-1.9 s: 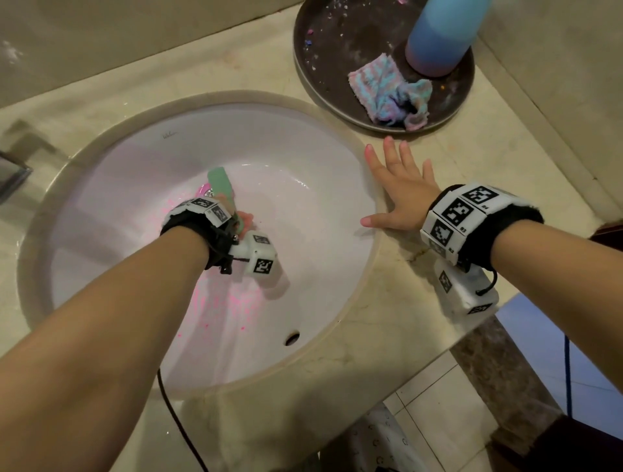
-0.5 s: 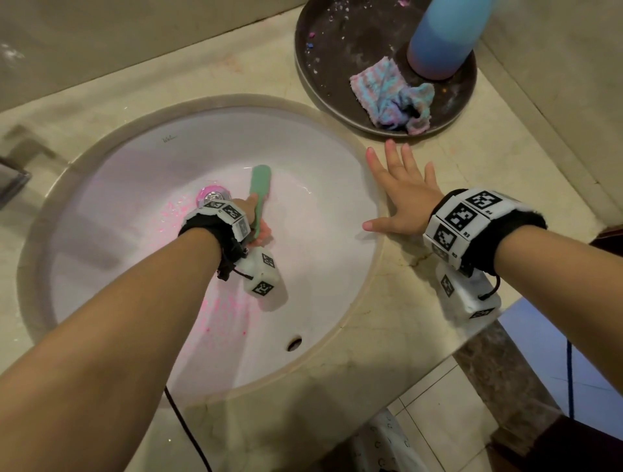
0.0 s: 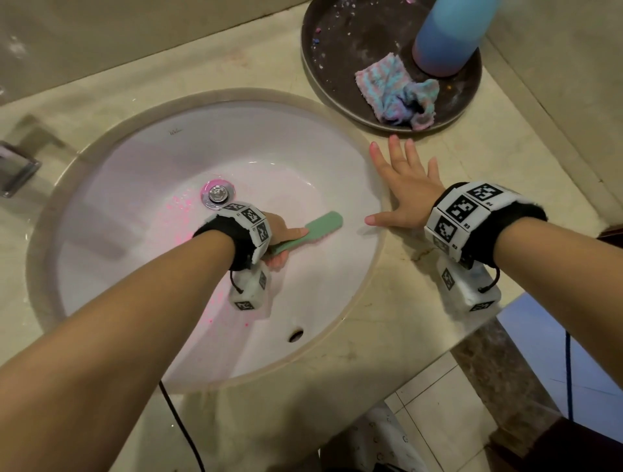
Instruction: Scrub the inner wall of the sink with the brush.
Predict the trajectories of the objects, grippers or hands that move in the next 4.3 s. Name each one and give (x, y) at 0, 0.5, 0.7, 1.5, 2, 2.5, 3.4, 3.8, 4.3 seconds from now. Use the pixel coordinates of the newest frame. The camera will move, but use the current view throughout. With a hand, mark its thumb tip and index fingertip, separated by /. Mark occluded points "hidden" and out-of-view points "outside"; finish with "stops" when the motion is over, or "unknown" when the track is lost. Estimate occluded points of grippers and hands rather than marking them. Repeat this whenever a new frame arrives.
green scrub brush with pink bristles: (309, 233) (270, 218) (261, 220) (204, 186) (223, 170) (241, 171) (228, 178) (273, 184) (258, 202)
left hand: (306, 223)/(289, 260) (269, 218)/(263, 243) (258, 221)/(263, 235) (158, 201)/(171, 214) (109, 278)/(9, 287) (136, 271)/(9, 288) (140, 270)/(7, 289) stops
right hand: (363, 222)/(373, 144) (363, 221)/(372, 143) (367, 217)/(373, 144) (236, 207)/(238, 222) (236, 166)/(254, 176) (258, 173)/(276, 180) (248, 177)/(257, 183) (291, 190)/(309, 198) (284, 204)/(301, 207)

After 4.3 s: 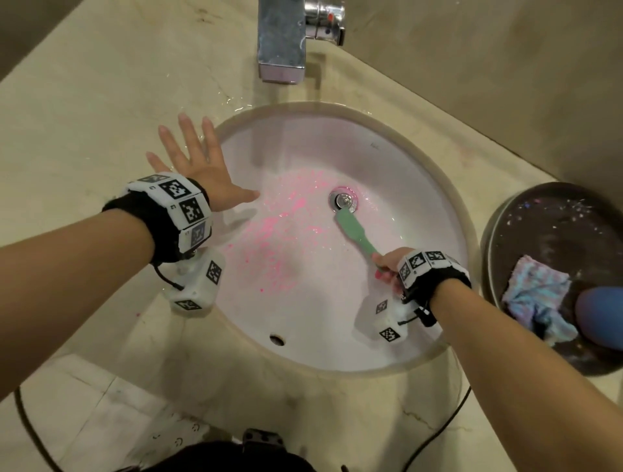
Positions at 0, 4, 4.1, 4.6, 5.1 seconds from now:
green scrub brush with pink bristles: (359, 237) (331, 260) (306, 255) (309, 269) (321, 270)
left hand: (261, 193)/(203, 120) (213, 225)/(167, 157) (212, 225)/(168, 161) (217, 232)/(168, 162) (217, 234)/(168, 161)
right hand: (371, 259)/(379, 276) (357, 263)/(370, 265) (327, 264)/(344, 267) (330, 269)/(351, 274) (341, 271)/(360, 280)

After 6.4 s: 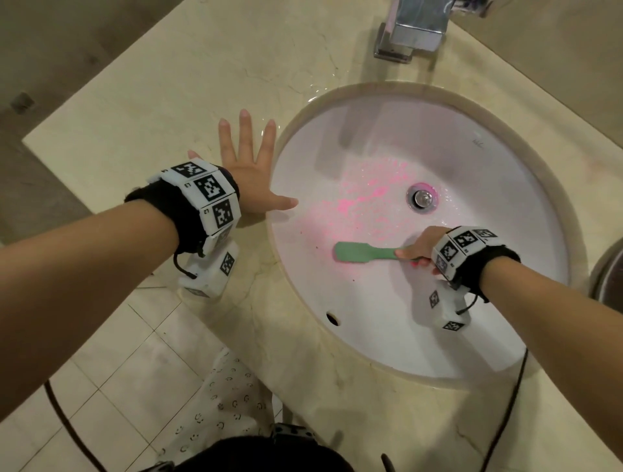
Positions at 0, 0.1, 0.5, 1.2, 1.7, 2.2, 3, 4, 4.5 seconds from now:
green scrub brush with pink bristles: (372, 253) (357, 234) (377, 270) (411, 290) (384, 294) (376, 287) (383, 274) (361, 216) (350, 238)
right hand: (393, 254)/(412, 265) (376, 241)/(395, 254) (401, 270)/(423, 281) (436, 290)/(459, 299) (406, 286)/(427, 298) (398, 282)/(419, 289) (402, 269)/(425, 274) (377, 223)/(406, 229) (367, 243)/(388, 254)

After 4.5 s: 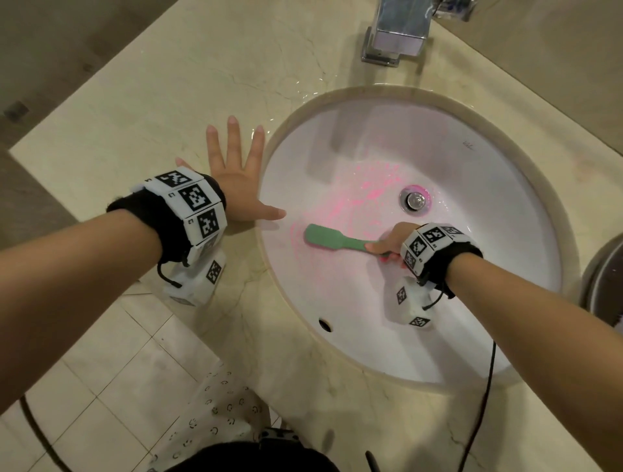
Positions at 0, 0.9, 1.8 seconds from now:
green scrub brush with pink bristles: (344, 241) (375, 205) (315, 219)
right hand: (361, 247)/(382, 257) (393, 217)/(407, 231) (337, 233)/(352, 243)

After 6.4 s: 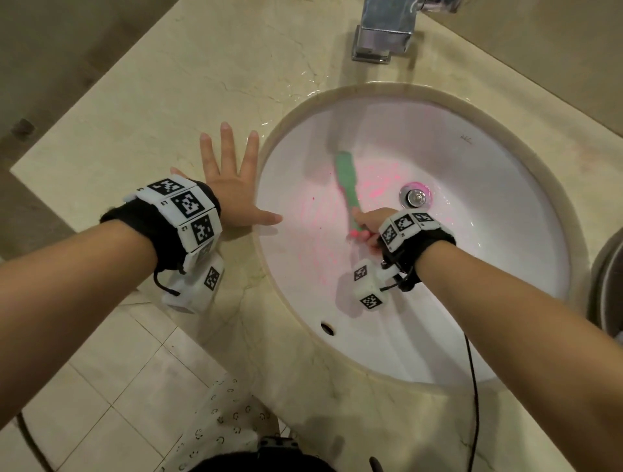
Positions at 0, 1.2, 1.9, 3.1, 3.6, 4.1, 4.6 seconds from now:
green scrub brush with pink bristles: (349, 190) (370, 261) (355, 263) (390, 256) (377, 233) (386, 199) (396, 184)
right hand: (353, 211)/(358, 231) (383, 253)/(412, 254) (371, 255)/(398, 257) (406, 242)/(432, 242) (398, 242)/(426, 253) (402, 213)/(423, 225) (410, 194)/(410, 212)

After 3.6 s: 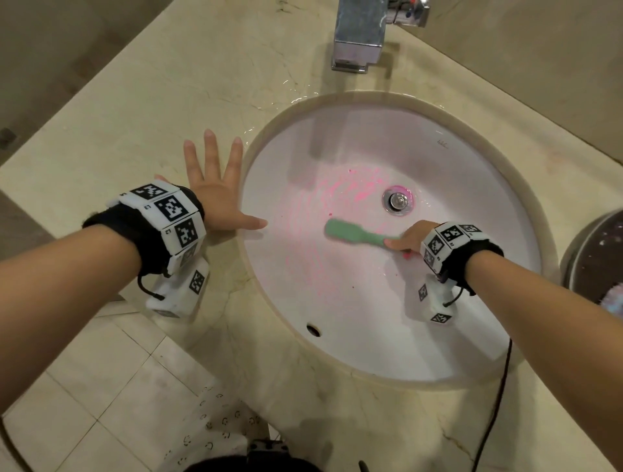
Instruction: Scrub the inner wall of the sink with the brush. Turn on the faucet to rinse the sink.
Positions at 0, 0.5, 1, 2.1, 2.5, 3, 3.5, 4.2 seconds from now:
green scrub brush with pink bristles: (362, 236) (370, 202) (378, 187) (216, 88) stops
chrome faucet handle: (408, 12) (408, 12) (408, 12) (408, 12) (408, 12) outside (418, 1) (422, 7)
left hand: (270, 226)/(238, 142) (271, 227)/(239, 141) (268, 226)/(233, 142) (162, 125)/(160, 120) (217, 108)/(224, 97) (261, 136)/(270, 102) (256, 146)/(271, 103) (255, 150)/(271, 103)
right hand: (382, 243)/(409, 254) (386, 216)/(405, 227) (392, 197)/(392, 214) (221, 115)/(220, 82) (362, 104)/(363, 123) (407, 13)/(417, 7) (427, 15)/outside (385, 112)/(355, 142)

